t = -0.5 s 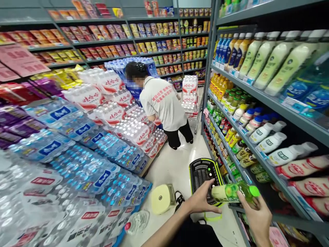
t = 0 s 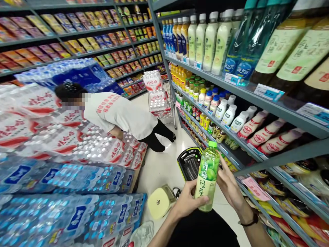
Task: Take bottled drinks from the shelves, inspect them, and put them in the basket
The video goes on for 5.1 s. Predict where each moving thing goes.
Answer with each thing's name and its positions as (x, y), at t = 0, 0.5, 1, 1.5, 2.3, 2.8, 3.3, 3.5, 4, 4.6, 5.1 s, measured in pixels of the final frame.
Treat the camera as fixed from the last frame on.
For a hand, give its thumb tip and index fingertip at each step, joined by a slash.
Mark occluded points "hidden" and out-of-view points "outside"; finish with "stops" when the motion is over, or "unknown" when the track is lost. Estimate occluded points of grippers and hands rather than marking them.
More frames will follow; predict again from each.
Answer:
green plum tea bottle with green cap: (208, 177) (209, 175) (210, 179) (208, 183) (205, 180) (211, 178) (225, 191) (231, 198) (220, 197) (229, 199) (227, 197)
left hand: (210, 198)/(209, 186) (213, 200)/(207, 185) (211, 195)/(206, 186) (208, 193)/(207, 184) (199, 190)/(210, 183) (206, 194)/(200, 168) (218, 222)/(208, 179) (223, 242)/(217, 199) (214, 227)/(209, 186) (228, 237)/(217, 187) (228, 237)/(220, 194)
right hand: (219, 169)/(218, 152) (219, 171)/(217, 155) (226, 166)/(210, 156) (226, 167)/(211, 156) (229, 175)/(223, 162) (239, 173)/(221, 161) (250, 176)/(229, 165) (262, 181)/(235, 171) (223, 196)/(226, 167) (245, 184)/(225, 165) (241, 183)/(221, 163)

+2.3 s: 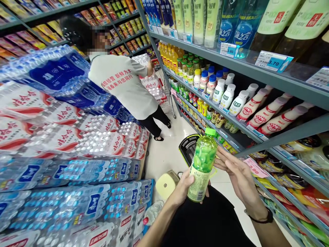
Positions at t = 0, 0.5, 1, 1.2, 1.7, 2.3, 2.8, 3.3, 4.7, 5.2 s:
green plum tea bottle with green cap: (202, 166) (207, 164) (222, 176) (228, 183) (217, 182) (225, 183) (223, 182) (207, 167) (206, 168) (211, 171)
left hand: (194, 177)/(207, 168) (203, 179)/(195, 155) (215, 204)/(205, 165) (220, 223)/(214, 182) (212, 208)/(206, 172) (225, 218)/(214, 172) (224, 217)/(217, 178) (208, 189)/(202, 167) (198, 194)/(197, 168) (194, 186)/(189, 171)
right hand: (225, 160)/(219, 147) (236, 157)/(217, 147) (248, 160)/(225, 150) (261, 165)/(231, 156) (218, 183)/(222, 152) (242, 169)/(221, 151) (237, 168)/(216, 149) (212, 157)/(214, 144) (229, 147)/(210, 145) (232, 151)/(211, 144)

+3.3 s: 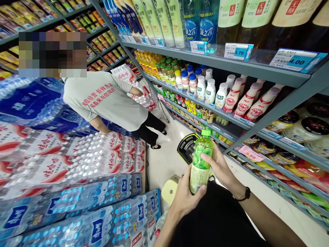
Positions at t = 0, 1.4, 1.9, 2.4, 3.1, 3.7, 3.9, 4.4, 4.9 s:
green plum tea bottle with green cap: (200, 163) (200, 164) (204, 166) (200, 162) (197, 158) (193, 160) (194, 161) (200, 160) (190, 177)
left hand: (205, 185)/(196, 164) (197, 192)/(191, 167) (191, 185)/(183, 171) (195, 185)/(185, 167) (186, 176)/(201, 172) (181, 178)/(199, 183) (182, 180)/(199, 188) (194, 175)/(199, 191) (181, 174)/(188, 184)
right hand: (201, 153)/(203, 139) (216, 139)/(200, 141) (219, 142)/(199, 141) (221, 139)/(204, 136) (203, 159)/(211, 130) (202, 160)/(207, 134) (200, 161)/(209, 135) (199, 166)/(210, 143) (191, 186)/(191, 164)

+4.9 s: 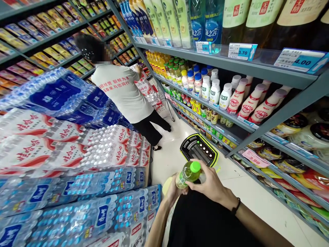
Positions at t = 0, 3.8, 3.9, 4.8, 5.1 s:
green plum tea bottle with green cap: (188, 174) (217, 130) (209, 134) (166, 137) (164, 135)
left hand: (180, 171)/(186, 181) (175, 153)/(172, 157) (178, 143)/(177, 148) (161, 148)/(167, 130) (159, 143)/(162, 126)
right hand: (188, 183)/(189, 161) (220, 130)/(223, 133) (210, 135)/(216, 137) (170, 135)/(182, 120) (167, 137)/(177, 121)

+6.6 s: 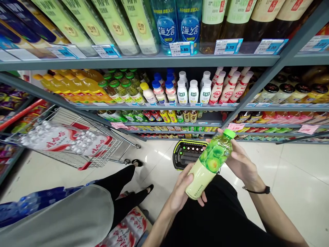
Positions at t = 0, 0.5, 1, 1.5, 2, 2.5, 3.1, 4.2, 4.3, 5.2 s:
green plum tea bottle with green cap: (209, 165) (205, 163) (207, 161) (209, 166) (207, 159) (213, 159) (208, 171) (197, 168) (196, 169) (192, 167)
left hand: (193, 175)/(202, 167) (188, 165)/(210, 181) (192, 162)/(207, 168) (196, 173)/(212, 175) (207, 176)/(206, 162) (212, 186)/(201, 155) (188, 184)/(194, 186) (180, 192)/(192, 176) (179, 188)/(195, 174) (176, 177)/(197, 184)
right hand: (230, 151)/(219, 131) (224, 148)/(223, 134) (222, 143)/(221, 133) (219, 145)/(226, 145) (224, 136)/(211, 135) (226, 136)/(216, 131) (233, 143)/(211, 138) (213, 137)/(199, 137) (211, 140)/(198, 136) (203, 145)/(198, 145)

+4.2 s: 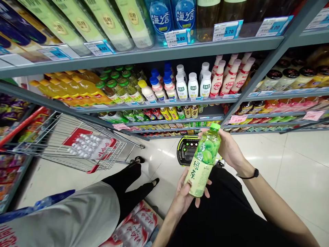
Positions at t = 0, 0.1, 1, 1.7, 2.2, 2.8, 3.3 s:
green plum tea bottle with green cap: (204, 161) (202, 161) (198, 160) (205, 156) (207, 160) (213, 166) (219, 165)
left hand: (188, 185)/(198, 168) (187, 181)/(201, 167) (183, 171)/(204, 177) (198, 181)/(189, 162) (190, 177)/(190, 172) (192, 175)/(169, 157) (179, 171)/(160, 153)
right hand: (217, 127)/(202, 129) (215, 131)/(202, 129) (208, 138)/(202, 138) (223, 129)/(210, 137) (227, 138)/(217, 139) (236, 143)/(225, 143) (242, 141)/(231, 141)

